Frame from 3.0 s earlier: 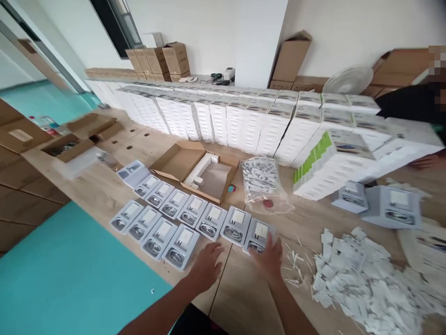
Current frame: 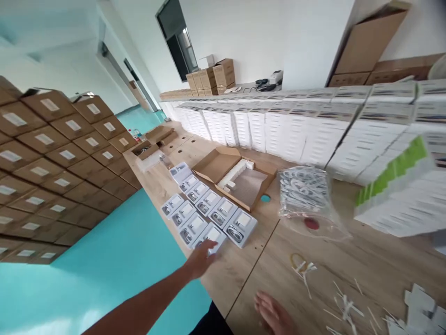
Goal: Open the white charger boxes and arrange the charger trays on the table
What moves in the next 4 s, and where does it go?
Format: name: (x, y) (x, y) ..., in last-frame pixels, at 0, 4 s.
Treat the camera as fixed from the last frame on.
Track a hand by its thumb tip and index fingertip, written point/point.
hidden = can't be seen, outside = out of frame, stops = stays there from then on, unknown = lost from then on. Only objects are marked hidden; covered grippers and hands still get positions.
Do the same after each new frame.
left hand: (213, 253)/(217, 243) (165, 213)/(166, 204)

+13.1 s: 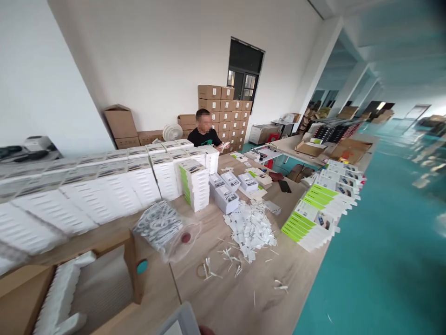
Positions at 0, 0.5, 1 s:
white tray with charger and cable: hidden (271, 237) (253, 193)

